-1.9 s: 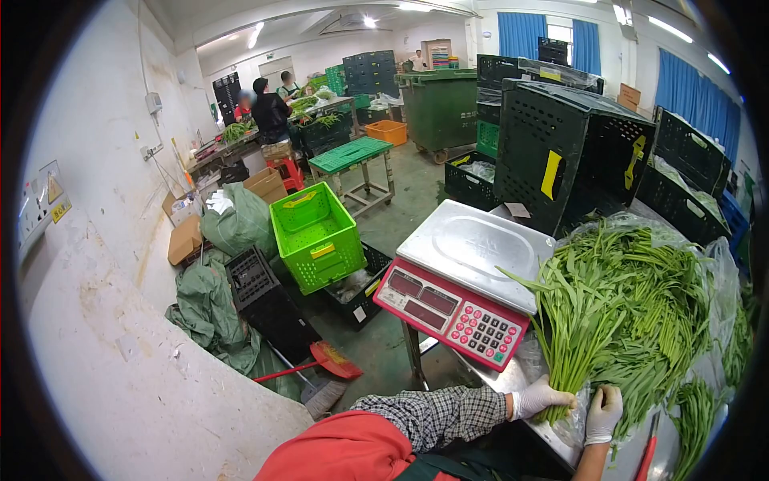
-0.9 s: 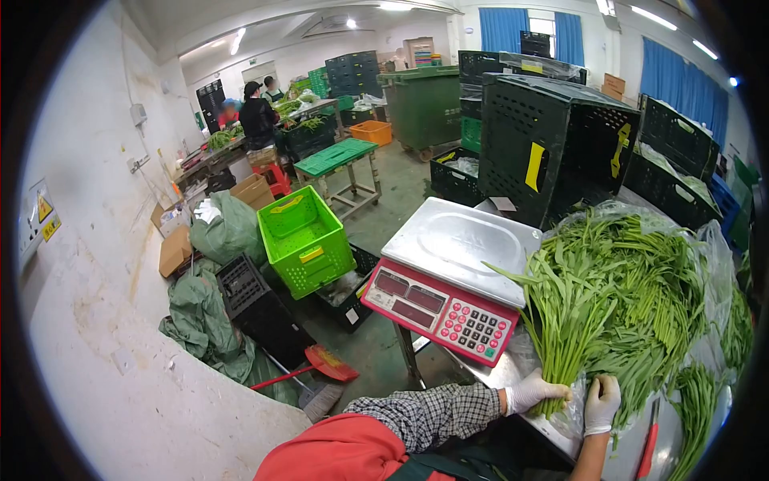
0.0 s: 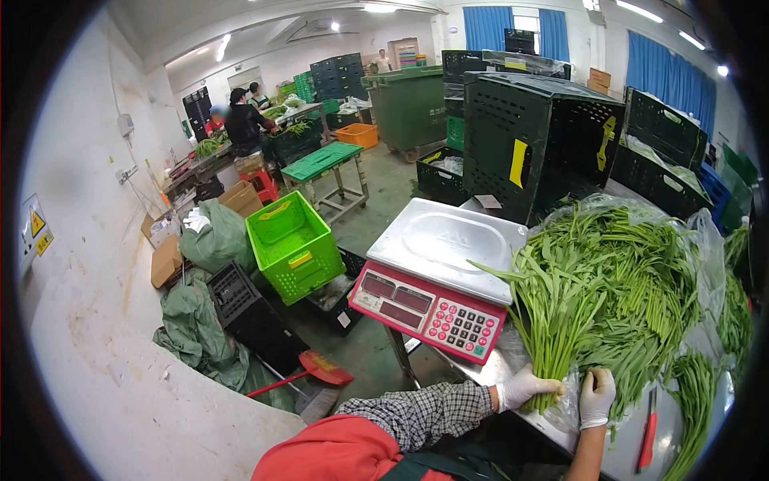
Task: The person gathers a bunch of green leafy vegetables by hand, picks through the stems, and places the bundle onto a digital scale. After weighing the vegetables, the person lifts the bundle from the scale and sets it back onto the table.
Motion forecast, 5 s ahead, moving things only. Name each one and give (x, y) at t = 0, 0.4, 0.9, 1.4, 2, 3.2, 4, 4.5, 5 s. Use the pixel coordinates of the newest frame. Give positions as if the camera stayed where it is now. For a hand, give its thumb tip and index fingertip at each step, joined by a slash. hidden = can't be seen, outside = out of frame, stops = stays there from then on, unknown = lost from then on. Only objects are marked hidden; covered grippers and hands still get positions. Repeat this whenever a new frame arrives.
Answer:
bunch of green leafy vegetables: (555, 328) (555, 328) (554, 327) (553, 327) (555, 328) (547, 317) (552, 319) (553, 315) (549, 306)

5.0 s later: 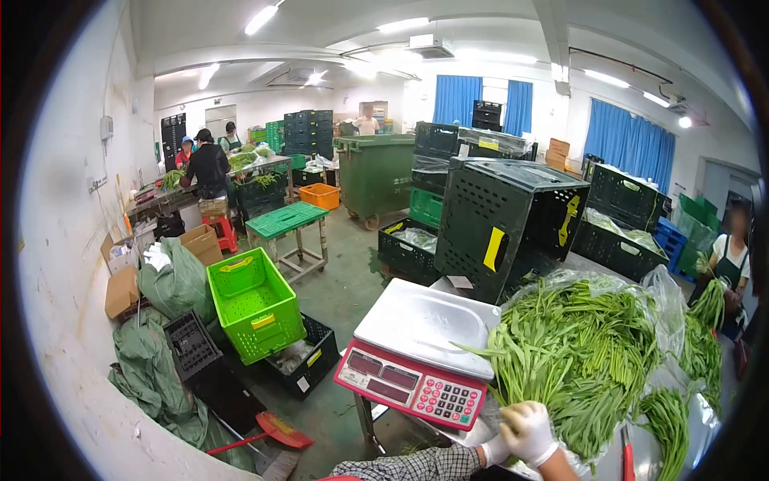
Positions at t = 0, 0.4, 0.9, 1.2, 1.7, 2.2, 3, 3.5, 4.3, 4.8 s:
bunch of green leafy vegetables: (524, 375) (526, 376) (524, 376) (525, 377) (525, 376) (528, 385) (549, 409) stops
left hand: (536, 438)/(540, 433) (536, 437)/(540, 431) (537, 437)/(541, 430) (538, 436)/(543, 428) (540, 435)/(544, 427) (535, 437)/(541, 426) (553, 463)/(560, 452) stops
right hand: (506, 424)/(507, 411) (505, 427)/(507, 417) (506, 426)/(509, 415) (506, 426)/(509, 416) (506, 426)/(510, 416) (526, 441)/(544, 424) (547, 469)/(561, 453) (543, 470)/(558, 453) (560, 464)/(566, 444) (559, 464)/(563, 444)

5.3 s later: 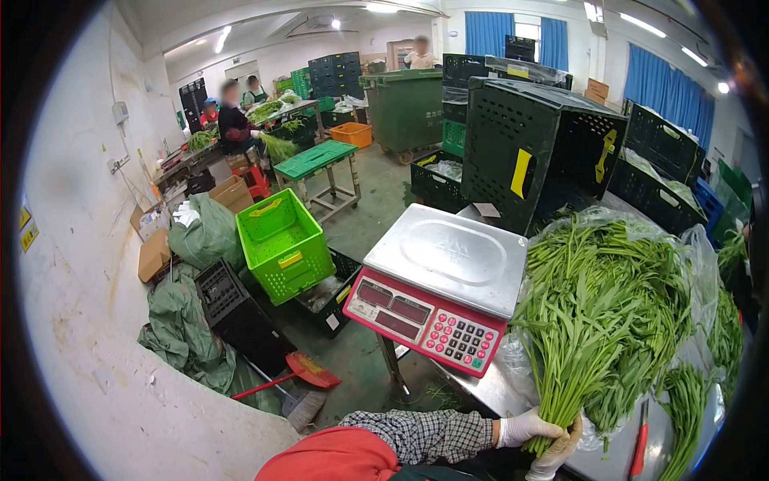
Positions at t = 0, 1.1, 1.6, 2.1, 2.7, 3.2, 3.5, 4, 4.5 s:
bunch of green leafy vegetables: (571, 366) (568, 366) (573, 368) (581, 382) (572, 382) stops
right hand: (568, 434)/(579, 411) (568, 434)/(575, 411) (583, 439)/(583, 423) (561, 450)/(576, 439) (565, 442)/(567, 432) (581, 441)/(576, 435) (580, 439)/(575, 433) (571, 438)/(570, 431) (579, 433)/(575, 426)

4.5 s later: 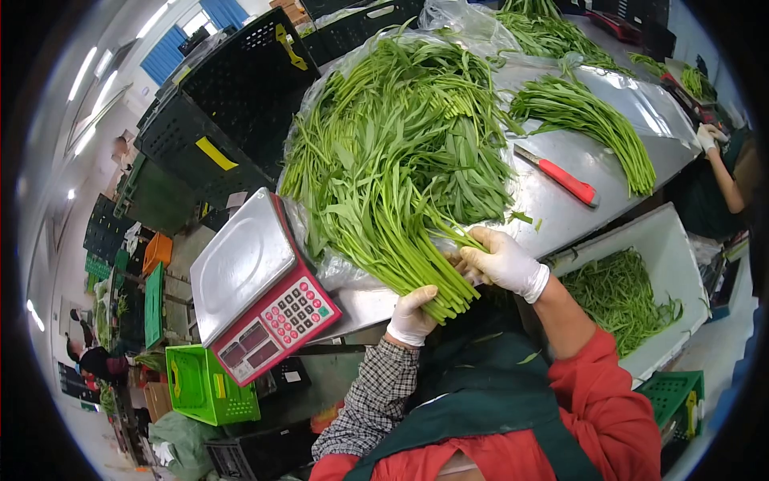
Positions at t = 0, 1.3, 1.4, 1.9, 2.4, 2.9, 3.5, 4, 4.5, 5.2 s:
bunch of green leafy vegetables: (392, 238) (395, 240) (396, 237) (396, 238) (396, 238) (385, 235) (383, 221) (380, 222) (373, 224) (376, 229)
left hand: (434, 289)/(452, 256) (435, 289)/(447, 257) (435, 287)/(448, 255) (438, 290)/(448, 261) (437, 288)/(450, 257) (434, 291)/(448, 261) (441, 292)/(453, 278) (440, 292)/(450, 267) stops
right hand: (460, 258)/(453, 254) (458, 264)/(450, 257) (460, 261)/(449, 252) (461, 269)/(451, 255) (464, 265)/(457, 257) (465, 261)/(458, 254) (468, 268)/(456, 248) (469, 268)/(459, 251) (470, 277)/(456, 249) (476, 285)/(456, 250)

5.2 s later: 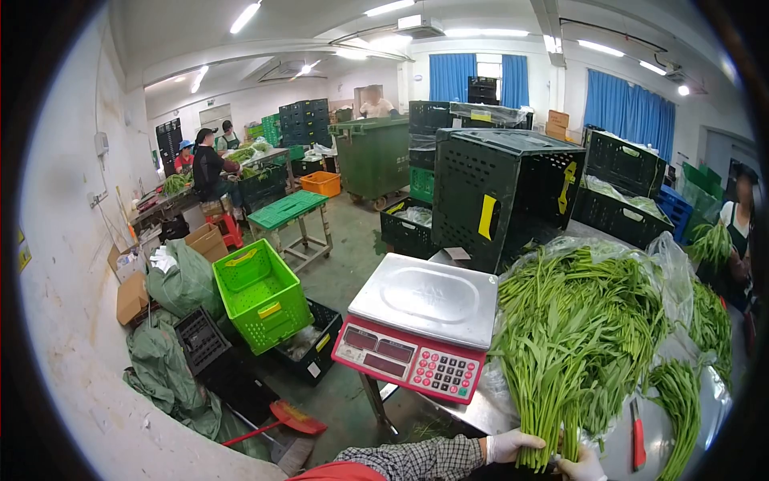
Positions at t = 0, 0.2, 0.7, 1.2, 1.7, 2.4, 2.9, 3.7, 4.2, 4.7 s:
right hand: (559, 458)/(569, 431) (558, 462)/(568, 434) (553, 472)/(554, 462) outside/(567, 475) (575, 443)/(577, 430) (558, 451)/(568, 429) (562, 447)/(573, 428) (558, 445)/(564, 428) (553, 446)/(555, 434) (561, 445)/(559, 434)

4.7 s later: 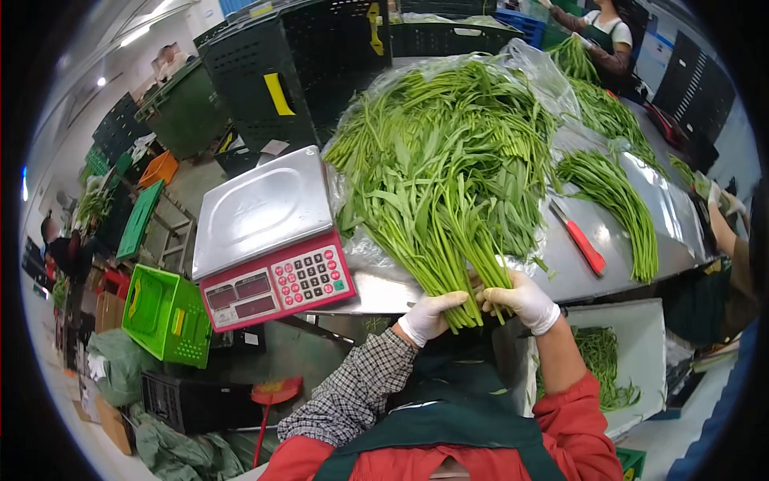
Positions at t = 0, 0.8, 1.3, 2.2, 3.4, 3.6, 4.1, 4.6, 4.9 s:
bunch of green leafy vegetables: (437, 238) (430, 237) (428, 234) (429, 238) (440, 246) (441, 245) (440, 245) (416, 241) (414, 241)
left hand: (464, 292)/(477, 271) (463, 298)/(475, 277) (462, 298)/(476, 279) (462, 288)/(461, 272) (454, 305)/(464, 283) stops
right hand: (487, 293)/(477, 279) (476, 298)/(470, 287) (478, 300)/(471, 283) (475, 301)/(466, 285) (475, 300)/(468, 284) (473, 298)/(466, 282) (485, 294)/(492, 275) (455, 291)/(451, 280) (457, 295)/(458, 291)

